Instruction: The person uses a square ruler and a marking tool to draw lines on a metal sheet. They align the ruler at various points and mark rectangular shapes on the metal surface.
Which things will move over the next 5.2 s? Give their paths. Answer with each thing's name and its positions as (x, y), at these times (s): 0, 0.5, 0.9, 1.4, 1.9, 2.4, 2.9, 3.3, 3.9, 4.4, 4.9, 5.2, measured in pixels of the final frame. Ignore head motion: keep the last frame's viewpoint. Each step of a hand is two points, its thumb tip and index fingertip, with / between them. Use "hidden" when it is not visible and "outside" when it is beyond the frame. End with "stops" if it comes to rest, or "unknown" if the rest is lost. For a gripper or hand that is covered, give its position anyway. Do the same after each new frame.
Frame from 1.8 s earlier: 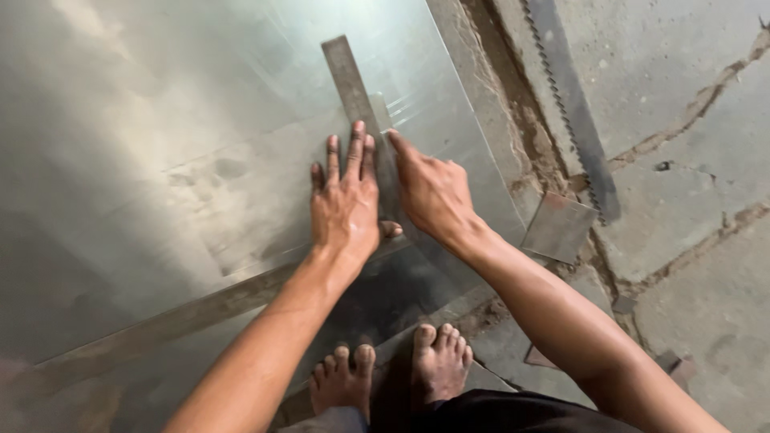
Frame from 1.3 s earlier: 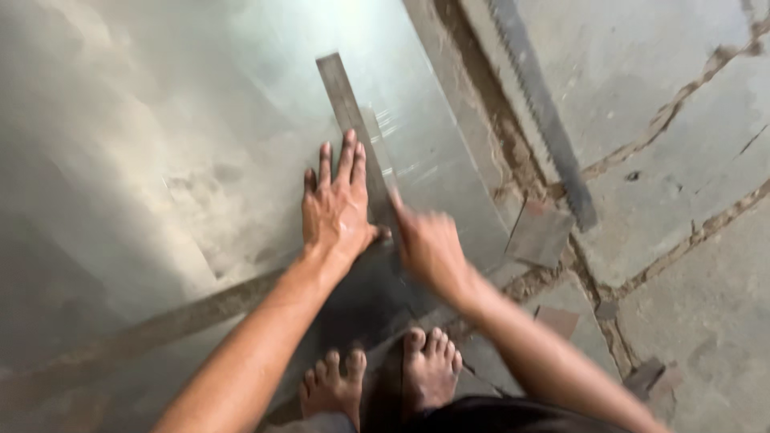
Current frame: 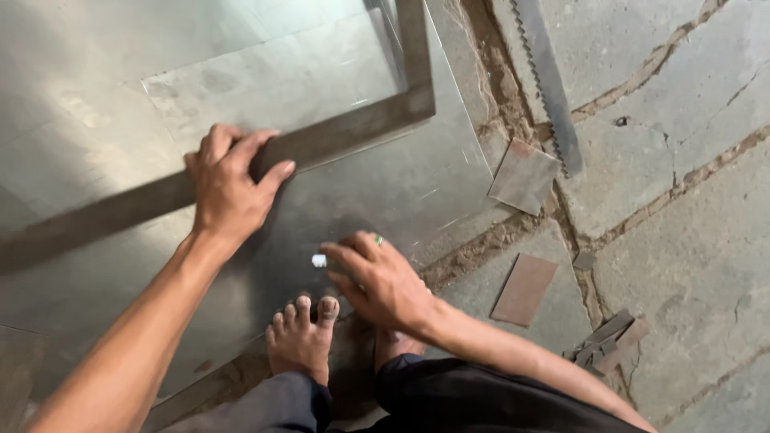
L-shaped steel square ruler: (271, 154) (294, 137) (298, 139) (292, 140) (300, 140) (286, 140) (291, 138) (292, 140) (295, 138) (278, 138) (282, 139) (283, 145)
small metal marking tool: (327, 262) (337, 263) (342, 251) (382, 139) (385, 141) (387, 252) (369, 255) (353, 148) (363, 147) (374, 99) (336, 156) (336, 157)
left hand: (290, 173)/(273, 143) (306, 159)/(291, 119) (309, 159)/(296, 121) (313, 158)/(301, 120) (314, 161)/(302, 122) (311, 157)/(301, 120) (308, 154)/(294, 118) (312, 157)/(299, 121) (314, 151)/(300, 117) (270, 164)/(265, 121) (245, 169)/(247, 117) (243, 175)/(253, 124)
right hand: (332, 277)/(324, 246) (344, 273)/(334, 258) (348, 263)/(343, 238) (383, 145)/(384, 129) (389, 154)/(389, 139) (391, 251)/(384, 244) (373, 247)/(367, 242) (357, 160)/(355, 145) (359, 165)/(358, 155) (365, 121)/(368, 86) (341, 162)/(340, 147) (341, 163)/(341, 150)

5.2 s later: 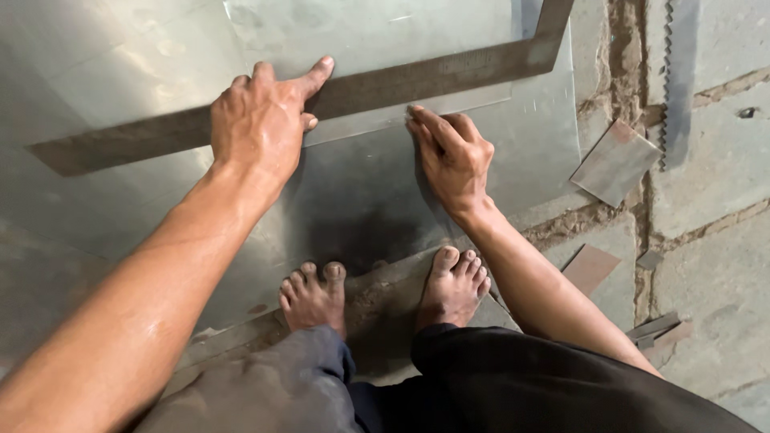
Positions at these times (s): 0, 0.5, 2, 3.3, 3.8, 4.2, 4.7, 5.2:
L-shaped steel square ruler: (355, 93) (362, 97) (340, 54) outside outside outside outside (332, 1)
small metal marking tool: (411, 113) (414, 113) (455, 106) (459, 93) (465, 59) outside (440, 47) (420, 88)
left hand: (309, 122)/(326, 65) (312, 124)/(330, 71) (310, 85)/(288, 47) (272, 47)/outside (270, 53)/outside (288, 48)/outside (295, 37)/outside (285, 44)/outside
right hand: (415, 121)/(420, 106) (416, 124)/(419, 108) (452, 119)/(454, 105) (461, 103)/(462, 85) (464, 58)/(466, 38) outside (461, 52)/(455, 54) (429, 103)/(424, 87)

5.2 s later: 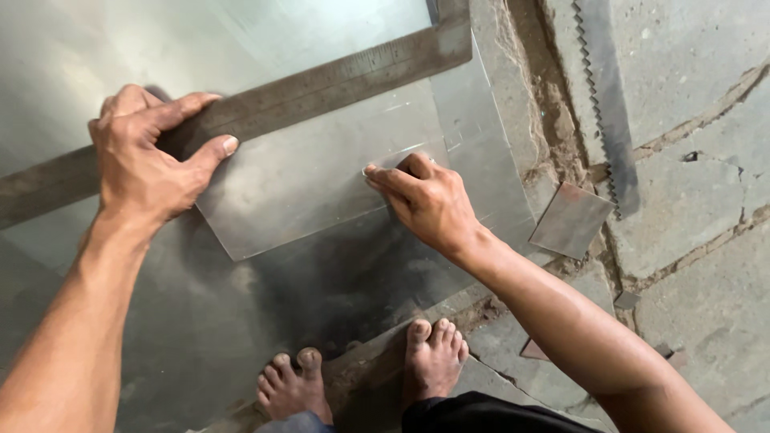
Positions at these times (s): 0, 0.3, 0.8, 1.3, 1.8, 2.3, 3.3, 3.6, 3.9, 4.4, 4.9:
L-shaped steel square ruler: (271, 105) (276, 107) (275, 104) (282, 104) (278, 103) (279, 105) (274, 97) (263, 119) (221, 293) (195, 290) (206, 283)
small metal marking tool: (367, 172) (368, 174) (363, 132) (356, 107) (331, 125) (335, 117) (361, 143) (369, 152) (335, 250) (308, 256) (314, 249)
left hand: (230, 150)/(213, 105) (230, 151)/(212, 103) (238, 147)/(218, 107) (246, 147)/(225, 106) (247, 141)/(226, 96) (251, 142)/(232, 102) (252, 132)/(228, 89) (247, 158)/(216, 113) (217, 313)/(186, 275) (191, 302)/(150, 281) (196, 302)/(150, 282)
right hand: (379, 185)/(371, 171) (376, 186)/(369, 172) (376, 142)/(369, 132) (361, 118)/(366, 107) (340, 133)/(338, 119) (343, 121)/(340, 109) (343, 226)/(345, 215) (355, 198)/(377, 154) (339, 268)/(327, 225) (299, 269)/(294, 225) (305, 265)/(306, 222)

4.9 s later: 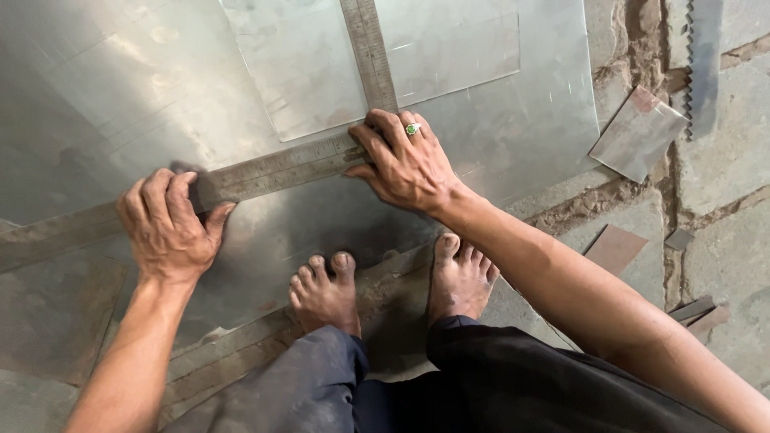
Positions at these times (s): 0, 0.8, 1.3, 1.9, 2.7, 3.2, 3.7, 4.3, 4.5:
L-shaped steel square ruler: (247, 180) (237, 180) (236, 180) (226, 185) (234, 187) (258, 178) (259, 183) (252, 180) (252, 180)
small metal marking tool: (359, 153) (356, 150) (355, 146) (388, 50) (352, 142) (366, 147) (364, 150) (365, 143) (364, 141)
left hand: (233, 204)/(189, 179) (235, 202)/(192, 173) (237, 198)/(192, 167) (376, 107)/outside (338, 161)/(291, 92) (248, 199)/(206, 173) (247, 209)/(202, 181) (252, 199)/(206, 171) (253, 199)/(206, 170)
right hand: (347, 171)/(353, 121) (351, 169)/(357, 122) (351, 165)/(357, 118) (407, 102)/(405, 54) (377, 154)/(365, 113) (371, 171)/(371, 126) (370, 173)/(370, 127) (369, 166)/(370, 121) (369, 166)/(370, 120)

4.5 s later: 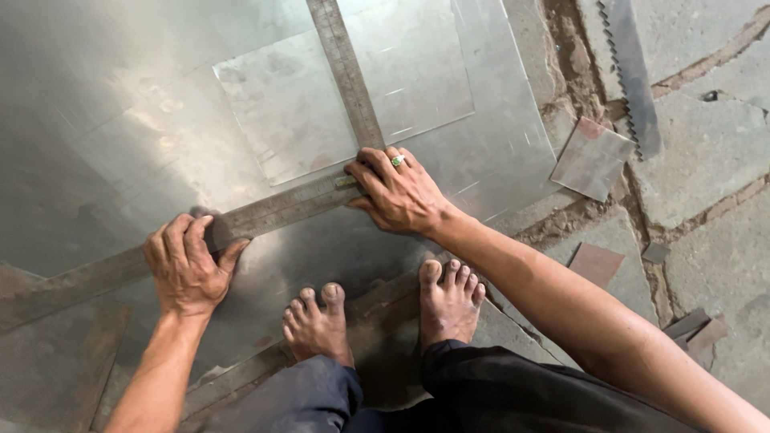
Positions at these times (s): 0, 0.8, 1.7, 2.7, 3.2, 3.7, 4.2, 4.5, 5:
L-shaped steel square ruler: (247, 223) (248, 220) (248, 225) (247, 225) (242, 228) (274, 221) (272, 232) (274, 230) (270, 222)
small metal marking tool: (346, 182) (346, 183) (409, 110) (404, 147) (338, 195) (369, 191) (368, 206) (368, 203) (370, 187)
left hand: (248, 240)/(206, 217) (248, 241)/(204, 216) (372, 166)/(333, 59) (252, 212)/(218, 185) (217, 259)/(176, 244) (245, 256)/(204, 236) (250, 271)/(206, 250) (251, 269)/(207, 248) (252, 252)/(210, 228)
right hand: (353, 203)/(350, 163) (350, 201)/(348, 161) (411, 125)/(412, 87) (401, 169)/(391, 157) (341, 211)/(343, 173) (366, 209)/(367, 166) (372, 219)/(372, 177) (372, 219)/(372, 176) (371, 207)/(373, 166)

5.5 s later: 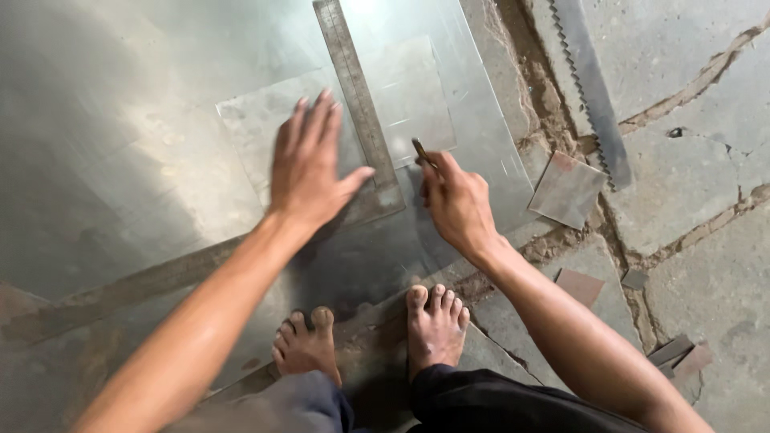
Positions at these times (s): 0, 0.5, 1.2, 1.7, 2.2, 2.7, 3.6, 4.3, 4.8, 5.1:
L-shaped steel square ruler: (259, 244) (265, 246) (255, 244) (277, 242) (276, 247) (277, 241) (281, 236) (218, 249) (209, 263) (224, 268)
small metal marking tool: (422, 154) (361, 68) (354, 207) (380, 204) (380, 206) (393, 201) (428, 152) (396, 96) (341, 143) (324, 248)
small rectangular metal sheet: (337, 126) (337, 126) (337, 126) (337, 126) (337, 126) (337, 126) (337, 126) (336, 126) (276, 79) (282, 99)
left hand: (367, 175)/(331, 101) (390, 194)/(347, 99) (234, 270)/(193, 247) (253, 268)/(215, 246) (256, 272)/(217, 249) (273, 269)/(224, 225) (419, 174)/(380, 77) (239, 270)/(224, 233) (235, 279)/(211, 243) (241, 290)/(209, 259)
right hand: (428, 170)/(424, 153) (374, 131)/(369, 77) (361, 231)/(359, 194) (384, 223)/(387, 184) (385, 225)/(386, 185) (397, 219)/(401, 177) (426, 170)/(417, 127) (401, 172)/(384, 89) (307, 158)/(339, 86) (315, 259)/(294, 214)

